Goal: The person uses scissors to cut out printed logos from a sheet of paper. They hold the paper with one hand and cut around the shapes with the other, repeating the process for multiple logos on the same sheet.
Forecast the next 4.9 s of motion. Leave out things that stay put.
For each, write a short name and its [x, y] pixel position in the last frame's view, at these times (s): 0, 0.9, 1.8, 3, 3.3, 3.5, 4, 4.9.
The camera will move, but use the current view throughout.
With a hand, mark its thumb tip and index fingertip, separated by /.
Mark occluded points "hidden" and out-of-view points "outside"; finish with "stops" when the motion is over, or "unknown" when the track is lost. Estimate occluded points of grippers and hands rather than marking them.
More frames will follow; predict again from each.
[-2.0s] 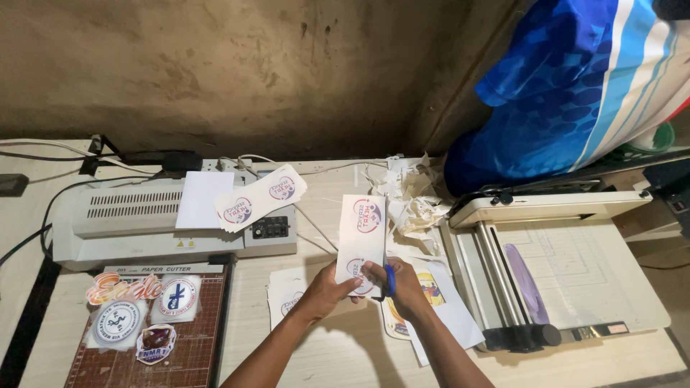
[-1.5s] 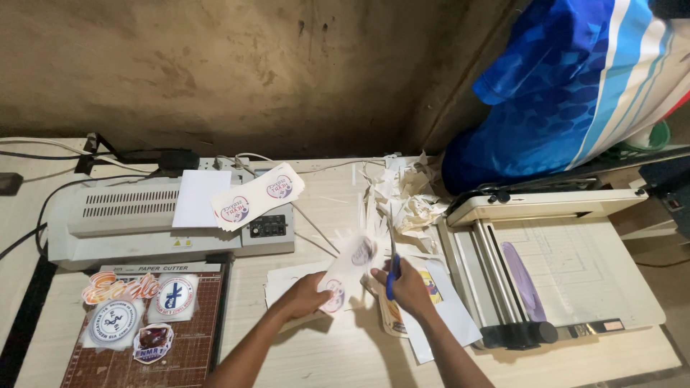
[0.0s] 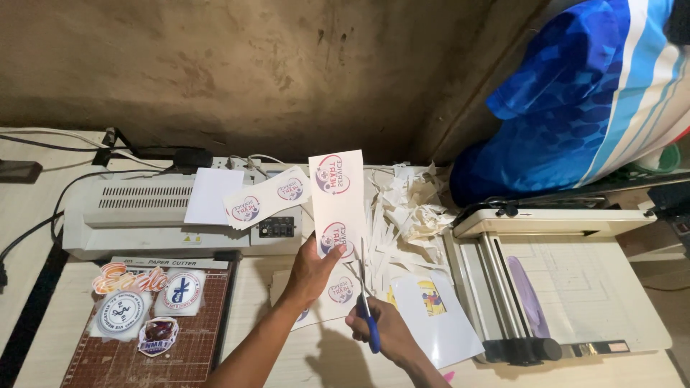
blue-handled scissors: [363, 294] [370, 285] [376, 278] [395, 268] [399, 265] [398, 265] [390, 268] [394, 274]
paper strip with two heart logos: [337, 206] [348, 208] [357, 217] [374, 238] [379, 242] [379, 245] [361, 242] [339, 273]
left hand: [344, 247]/[342, 231] [353, 249]/[353, 237] [360, 258]/[361, 248] [373, 284]/[377, 267] [378, 282]/[382, 263] [379, 282]/[382, 266] [368, 276]/[368, 262] [301, 278]/[300, 277]
right hand: [347, 318]/[353, 322] [350, 306]/[361, 314] [355, 292]/[365, 305] [376, 268]/[373, 271] [380, 262]/[375, 270] [380, 262]/[377, 273] [371, 281]/[375, 286] [378, 288]/[378, 288]

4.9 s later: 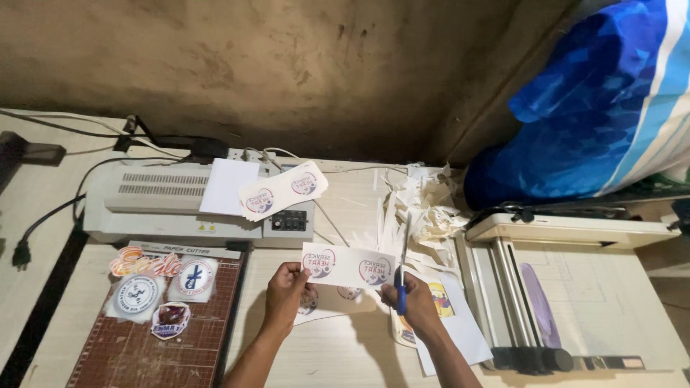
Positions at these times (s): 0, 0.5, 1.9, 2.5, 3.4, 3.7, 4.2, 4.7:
blue-handled scissors: [401, 272] [383, 296] [398, 300] [397, 289] [404, 263] [380, 294] stops
paper strip with two heart logos: [347, 267] [281, 200] stops
paper strip with two heart logos: [327, 302] [327, 302] [342, 291] [344, 294] [333, 263] [319, 235] [346, 241] [353, 242]
left hand: [308, 270]/[308, 269] [251, 218]/[249, 217] [333, 306]/[324, 304] [339, 300]/[341, 297] [367, 276]/[365, 268] [353, 241]/[351, 233] [367, 243]/[364, 233] [370, 241]/[369, 232]
right hand: [384, 285]/[384, 285] [370, 312]/[370, 316] [385, 311]/[383, 318] [379, 300]/[378, 303] [383, 278]/[389, 272] [363, 317]/[366, 314] [361, 314]/[365, 318] [363, 307]/[369, 317]

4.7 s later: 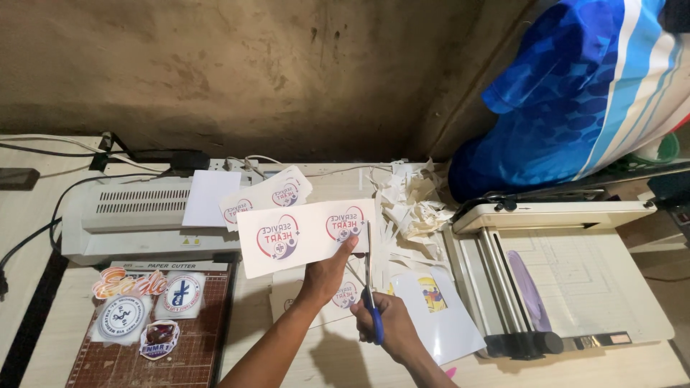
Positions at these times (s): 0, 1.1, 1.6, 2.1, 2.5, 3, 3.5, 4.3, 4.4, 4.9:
blue-handled scissors: [370, 287] [391, 285] [407, 240] [426, 250] [393, 260] [366, 295] [367, 291] [381, 280] [383, 279] [383, 291]
paper strip with two heart logos: [308, 235] [346, 244] [372, 302] [359, 266] [322, 257] [311, 242] [313, 241] [335, 243] [338, 242] [339, 251]
left hand: [354, 239]/[354, 230] [378, 260]/[377, 253] [360, 343]/[375, 330] [323, 263]/[345, 266] [357, 264]/[355, 257] [349, 246]/[345, 235] [352, 245]/[351, 238] [370, 254]/[368, 245] [371, 254]/[370, 247] [367, 266]/[366, 265]
right hand: [352, 305]/[359, 315] [376, 294]/[381, 307] [389, 258]/[390, 257] [403, 262]/[408, 260] [371, 278]/[371, 286] [348, 318]/[354, 321] [351, 311]/[357, 318] [365, 294]/[370, 305] stops

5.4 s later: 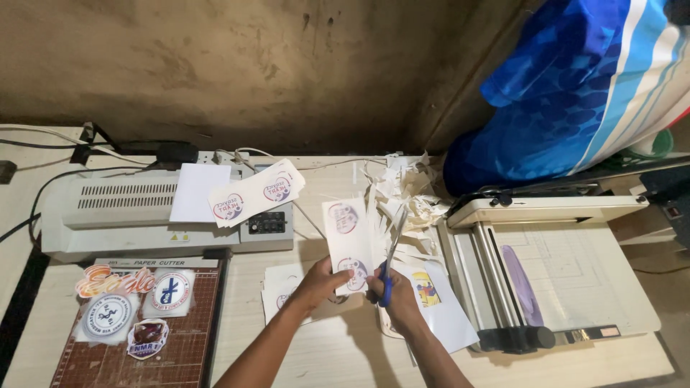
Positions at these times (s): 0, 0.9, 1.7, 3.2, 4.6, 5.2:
blue-handled scissors: [388, 264] [355, 297] [361, 292] [381, 278] [385, 272] [379, 263]
paper strip with two heart logos: [348, 246] [326, 209] [333, 204] [358, 226] [367, 253] [340, 312]
left hand: [352, 276]/[356, 266] [333, 247]/[328, 226] [340, 244]/[338, 221] [360, 268]/[359, 247] [368, 284]/[367, 268] [315, 320]/[328, 312]
right hand: [369, 278]/[372, 280] [340, 321]/[345, 325] [344, 311]/[352, 320] [358, 280]/[362, 290] [368, 271]/[371, 287] [367, 291]/[377, 260]

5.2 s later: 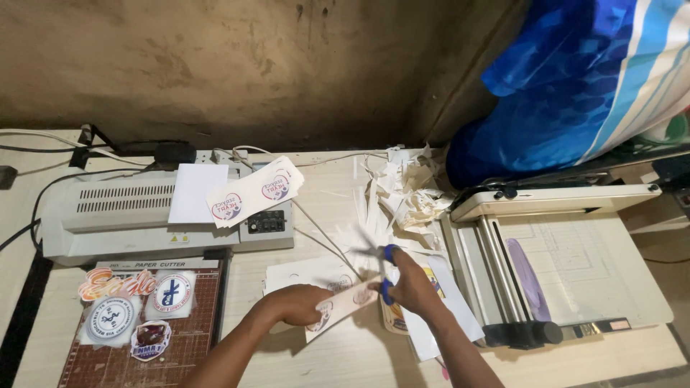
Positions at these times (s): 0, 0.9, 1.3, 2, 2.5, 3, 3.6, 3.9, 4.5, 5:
blue-handled scissors: [382, 257] [381, 274] [361, 299] [363, 292] [362, 293] [369, 282] [370, 282] [380, 277] [383, 276] [392, 264]
paper strip with two heart logos: [343, 306] [334, 222] [328, 205] [332, 204] [329, 201] [344, 218] [344, 219] [354, 227] [359, 228] [370, 236]
left hand: [319, 314]/[332, 306] [346, 263]/[340, 249] [340, 244]/[339, 225] [343, 244]/[341, 225] [343, 245]/[342, 226] [350, 263]/[349, 240] [351, 264]/[351, 244] [356, 274]/[356, 252] [361, 275]/[361, 256] [369, 281]/[370, 259]
right hand: [370, 286]/[380, 254] [362, 288]/[364, 292] [345, 325]/[350, 325] [347, 312]/[355, 320] [345, 316]/[352, 320] [351, 303]/[356, 308] [349, 300]/[358, 311] [357, 286]/[359, 295] [360, 280]/[361, 290] [371, 262]/[367, 265]

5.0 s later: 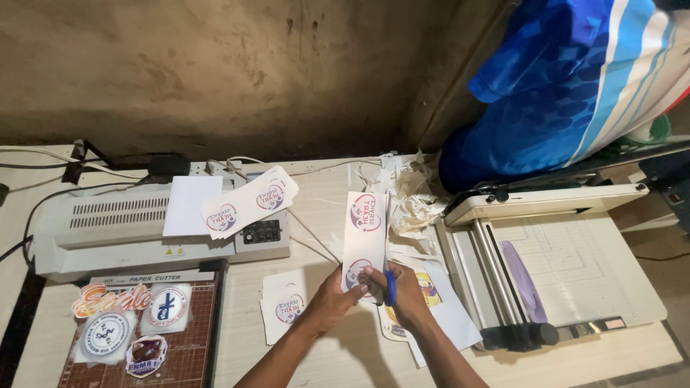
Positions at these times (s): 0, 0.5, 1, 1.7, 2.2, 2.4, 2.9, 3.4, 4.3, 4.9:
blue-handled scissors: [387, 269] [383, 267] [373, 297] [359, 313] [364, 309] [370, 307] [370, 306] [368, 306] [378, 289] [381, 273]
paper strip with two heart logos: [364, 242] [363, 249] [341, 301] [253, 208] stops
paper strip with two heart logos: [299, 304] [299, 304] [299, 304] [299, 304] [299, 304] [311, 308] [318, 305] [318, 296] [319, 304] [306, 297]
left hand: [365, 288]/[365, 266] [365, 282]/[362, 264] [319, 267]/[318, 263] [224, 222]/[212, 221] [323, 328]/[317, 301] [323, 324]/[319, 302] [319, 308]/[314, 305] [324, 300]/[308, 305] [297, 310]/[290, 292] [344, 307]/[340, 286]
right hand: [367, 269]/[362, 272] [366, 269]/[365, 280] [368, 318]/[378, 321] [348, 335]/[361, 339] [351, 323]/[361, 331] [355, 315]/[357, 327] [355, 315]/[362, 325] [353, 317]/[359, 327] [364, 300]/[363, 304] [361, 290]/[364, 292]

